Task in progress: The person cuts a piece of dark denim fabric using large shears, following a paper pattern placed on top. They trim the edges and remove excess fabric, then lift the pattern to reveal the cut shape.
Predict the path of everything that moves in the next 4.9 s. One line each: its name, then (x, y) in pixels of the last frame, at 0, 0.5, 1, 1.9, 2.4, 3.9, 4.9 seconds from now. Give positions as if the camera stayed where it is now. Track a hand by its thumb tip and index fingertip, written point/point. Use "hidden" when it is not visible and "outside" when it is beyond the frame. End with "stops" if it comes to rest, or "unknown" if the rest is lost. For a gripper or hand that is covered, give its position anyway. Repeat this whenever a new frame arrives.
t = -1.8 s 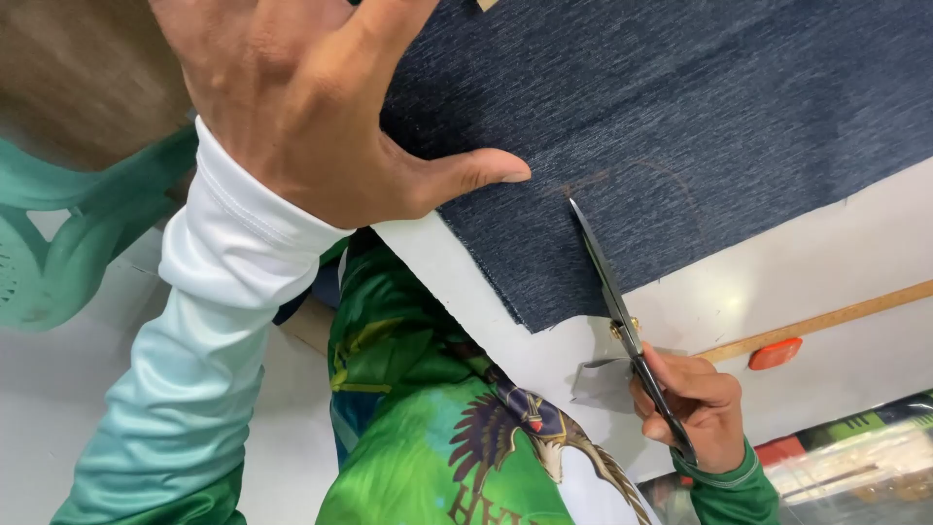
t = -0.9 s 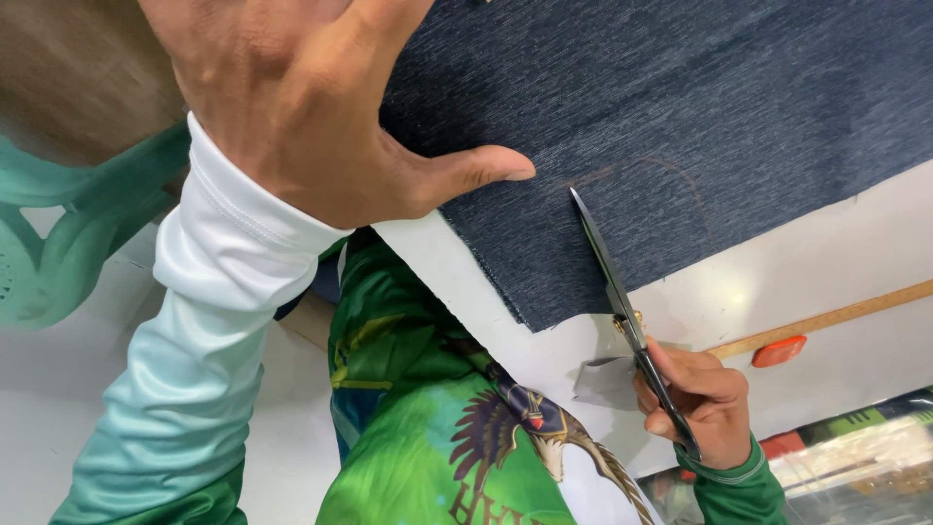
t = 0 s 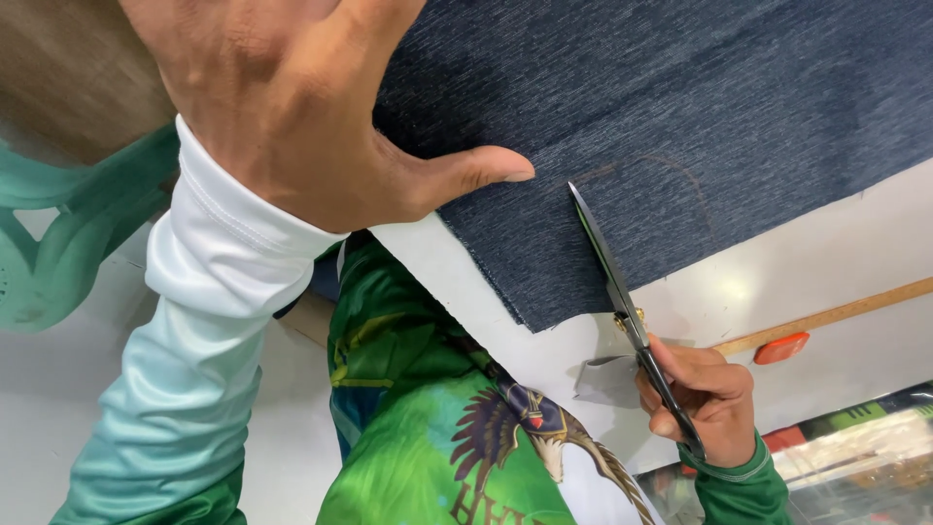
large black tailor's shears: (631, 321) (631, 318) (629, 320) (625, 368) (533, 417) (345, 348) (368, 299)
left hand: (543, 150)/outside (543, 151)/(409, 0) (539, 155)/outside (582, 189)/(541, 20) (631, 298)/(637, 312) (628, 307)/(648, 206) (632, 74)/(654, 47)
right hand: (653, 422)/(658, 339) (649, 420)/(659, 337) (648, 420)/(658, 337) (644, 467)/(651, 385) (486, 520)/(528, 448) (167, 452)/(312, 391) (194, 414)/(334, 351)

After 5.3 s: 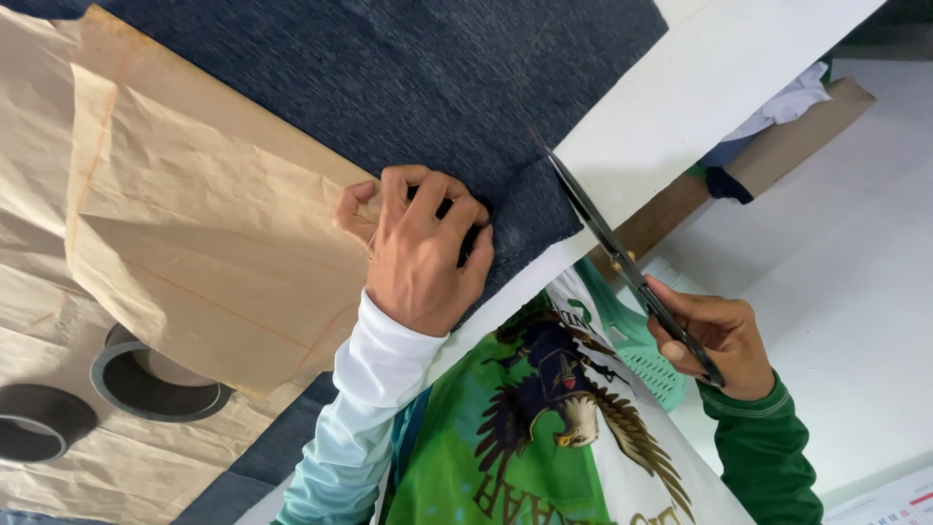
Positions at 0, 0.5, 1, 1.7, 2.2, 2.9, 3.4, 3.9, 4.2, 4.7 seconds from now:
large black tailor's shears: (621, 261) (618, 259) (614, 263) (607, 259) (600, 251) (586, 247) (572, 247) (567, 246) (565, 244) (715, 316)
left hand: (477, 215)/(478, 224) (476, 217)/(482, 209) (470, 222)/(513, 174) (470, 219)/(511, 173) (470, 219)/(511, 172) (478, 224)/(509, 153) (478, 231)/(505, 132) (479, 229)/(507, 133) (482, 228)/(509, 134) (562, 200)/(508, 146)
right hand: (662, 354)/(655, 283) (644, 349)/(648, 278) (636, 353)/(644, 282) (629, 349)/(636, 278) (618, 342)/(629, 270) (600, 339)/(614, 269) (579, 339)/(595, 273) (571, 340)/(590, 273) (565, 334)/(587, 269) (729, 404)/(740, 335)

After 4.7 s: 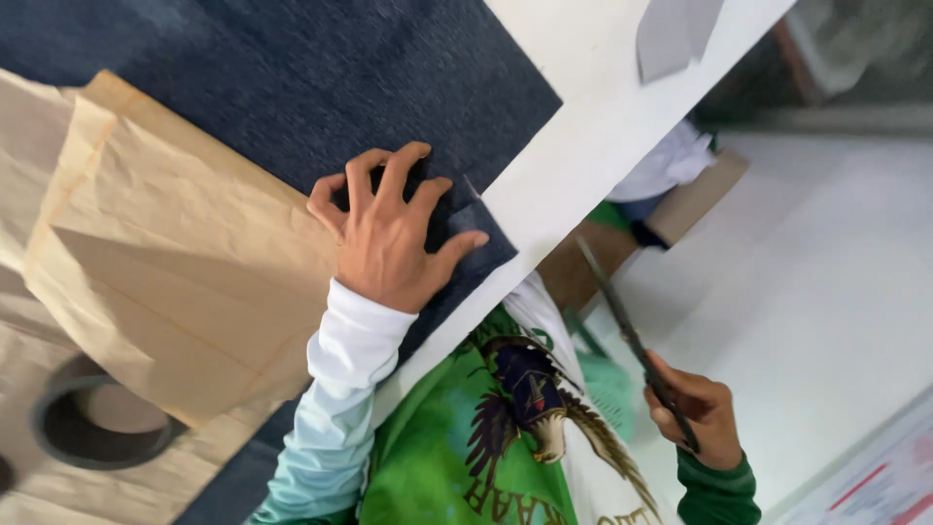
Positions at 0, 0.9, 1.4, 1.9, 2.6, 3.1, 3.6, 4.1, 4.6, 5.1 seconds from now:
large black tailor's shears: (630, 334) outside outside outside outside outside outside outside outside outside
left hand: (489, 231)/(444, 190) (508, 185)/(476, 197) (507, 187)/(465, 204) (501, 183)/(462, 201) (481, 184)/(462, 191) (482, 185)/(460, 193) stops
right hand: (649, 410)/(652, 349) outside outside outside outside outside outside outside outside outside

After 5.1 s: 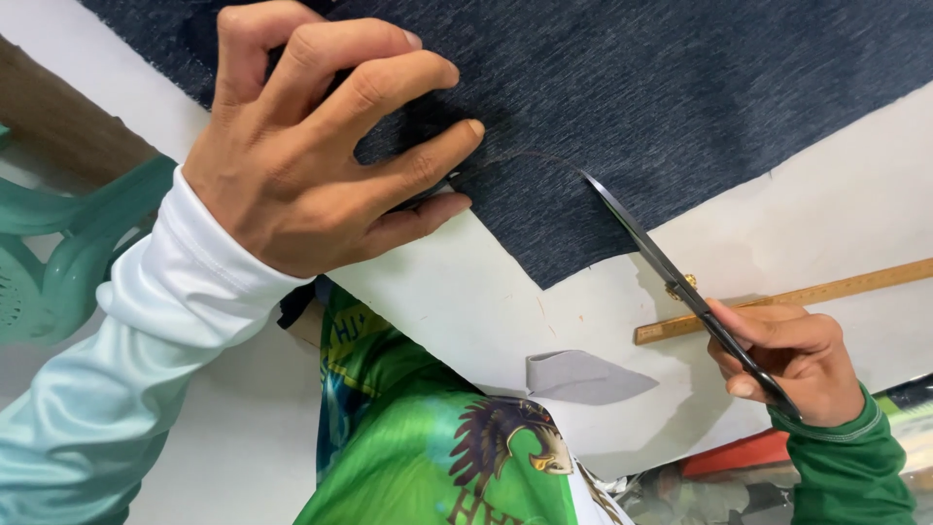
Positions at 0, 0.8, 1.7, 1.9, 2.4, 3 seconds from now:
large black tailor's shears: (682, 287) (698, 272) (710, 252) (716, 253) (732, 234) (753, 223)
left hand: (481, 172)/(463, 130) (462, 161)/(452, 134) (465, 144)/(452, 128) stops
right hand: (727, 390)/(715, 297) (753, 376)/(733, 283) (782, 348)/(749, 254) (793, 348)/(756, 252) (825, 326)/(770, 228) (863, 320)/(787, 216)

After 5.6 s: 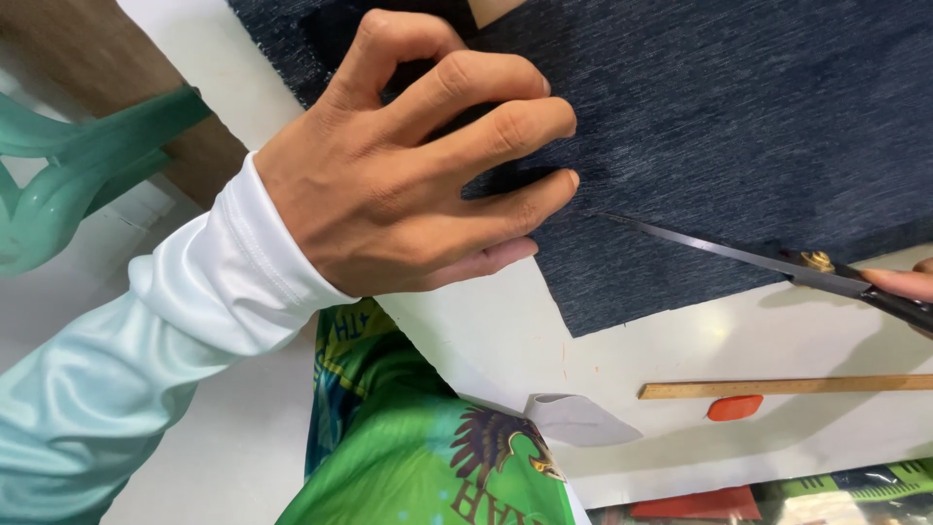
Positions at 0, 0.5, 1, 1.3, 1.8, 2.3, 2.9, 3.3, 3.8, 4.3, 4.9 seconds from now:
large black tailor's shears: hidden hidden (767, 302) (722, 440) (675, 464) (652, 492) (664, 494) (589, 417) (522, 384) (559, 353) (570, 334)
small curved dark denim piece: hidden hidden (592, 286) (549, 313) (569, 290) (637, 382) (634, 396) stops
left hand: (537, 189)/(559, 178) (544, 190)/(561, 171) (534, 253)/(560, 186) (532, 320)/(569, 213) (597, 390)/(637, 376) outside (681, 215)/(695, 200) (849, 144)/outside (813, 205)/outside (805, 225)/outside (816, 221)/outside

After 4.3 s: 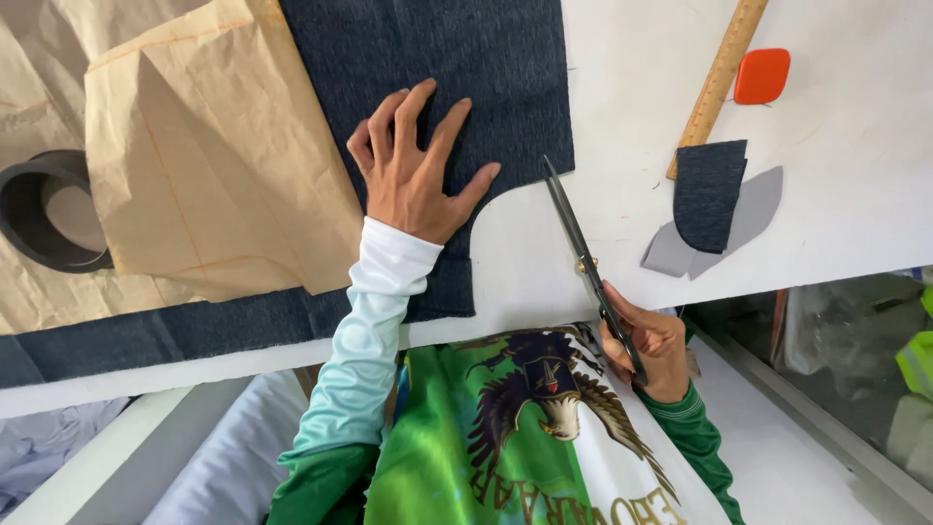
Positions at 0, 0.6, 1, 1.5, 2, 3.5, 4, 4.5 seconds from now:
large black tailor's shears: (586, 265) (583, 251) (584, 259) (583, 257) (577, 245) (566, 218) (561, 203) (553, 182)
right hand: (611, 333)/(605, 287) (641, 321)/(603, 279) (594, 336)/(604, 280) (588, 337)/(603, 282) (582, 324)/(597, 268) (577, 292)/(587, 240) (576, 283)/(584, 230) (565, 260)/(573, 209)

